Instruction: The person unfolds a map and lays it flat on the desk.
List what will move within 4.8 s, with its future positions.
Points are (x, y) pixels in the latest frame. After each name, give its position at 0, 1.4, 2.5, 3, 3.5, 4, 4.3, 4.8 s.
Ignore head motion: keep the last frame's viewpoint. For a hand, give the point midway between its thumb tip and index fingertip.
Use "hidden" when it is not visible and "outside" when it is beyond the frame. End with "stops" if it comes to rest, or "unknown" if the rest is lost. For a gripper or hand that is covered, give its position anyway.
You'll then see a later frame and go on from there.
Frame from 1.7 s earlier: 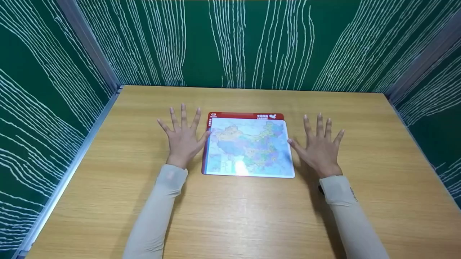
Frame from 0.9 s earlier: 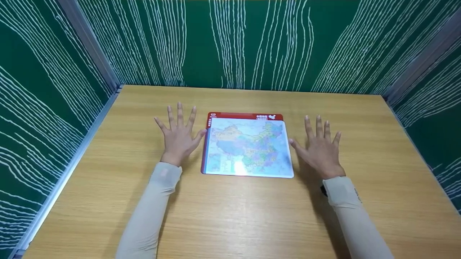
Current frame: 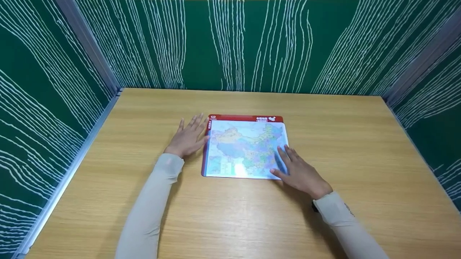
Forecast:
left hand: (218, 127) (230, 137) unknown
right hand: (284, 158) (276, 168) (278, 164) stops

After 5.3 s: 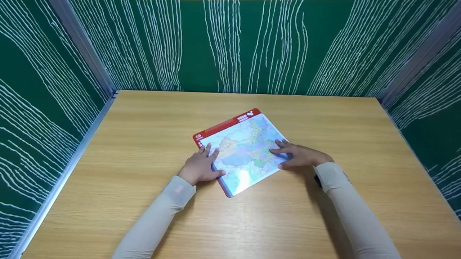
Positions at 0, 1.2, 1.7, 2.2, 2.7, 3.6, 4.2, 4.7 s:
right hand: (284, 158) (283, 158) (275, 163) (265, 170) (258, 174) stops

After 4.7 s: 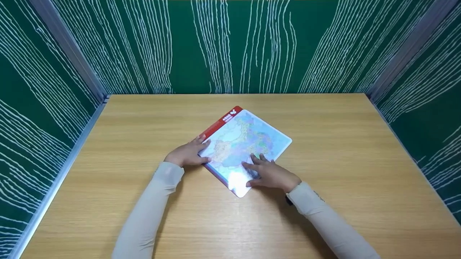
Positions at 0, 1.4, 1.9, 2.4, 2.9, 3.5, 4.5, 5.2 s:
right hand: (253, 172) (261, 166) unknown

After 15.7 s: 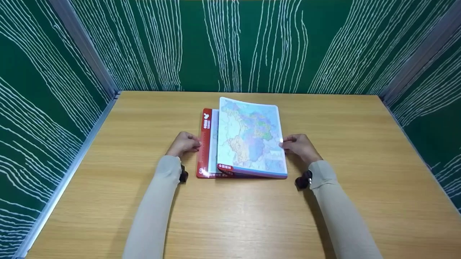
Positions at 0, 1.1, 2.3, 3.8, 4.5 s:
left hand: (210, 142) (202, 143) (195, 143) (186, 142) (180, 143)
right hand: (290, 142) (293, 144) (297, 144) (300, 145) (303, 146)

